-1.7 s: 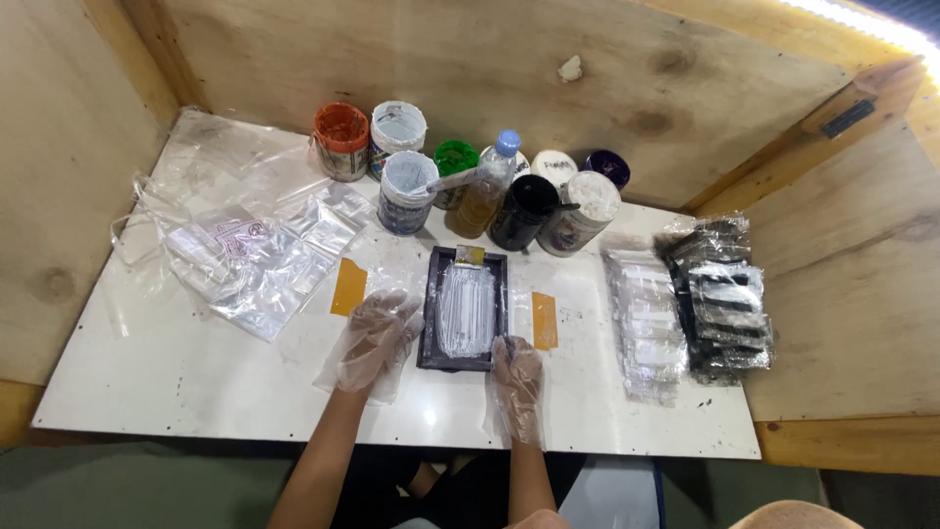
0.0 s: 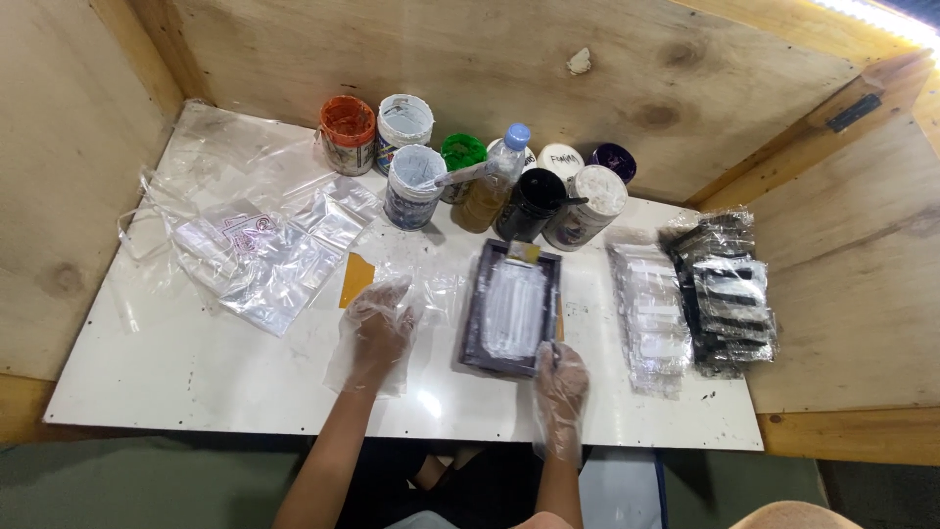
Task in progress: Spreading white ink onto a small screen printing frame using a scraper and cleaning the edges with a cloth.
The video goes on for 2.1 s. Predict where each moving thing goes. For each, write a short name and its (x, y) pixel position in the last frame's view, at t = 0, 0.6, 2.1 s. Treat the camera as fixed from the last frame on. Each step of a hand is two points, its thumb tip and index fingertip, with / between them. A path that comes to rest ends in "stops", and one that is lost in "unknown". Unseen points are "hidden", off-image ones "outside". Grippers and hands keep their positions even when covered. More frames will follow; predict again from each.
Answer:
small dark screen printing frame: (511, 310) (437, 299) (434, 307)
small yellowish scraper: (524, 253) (524, 253) (430, 253)
left hand: (419, 312)/(408, 290) (387, 303)/(373, 287) (349, 302)/(348, 294)
right hand: (542, 348)/(545, 346) (469, 330)/(475, 331) (443, 258)/(444, 240)

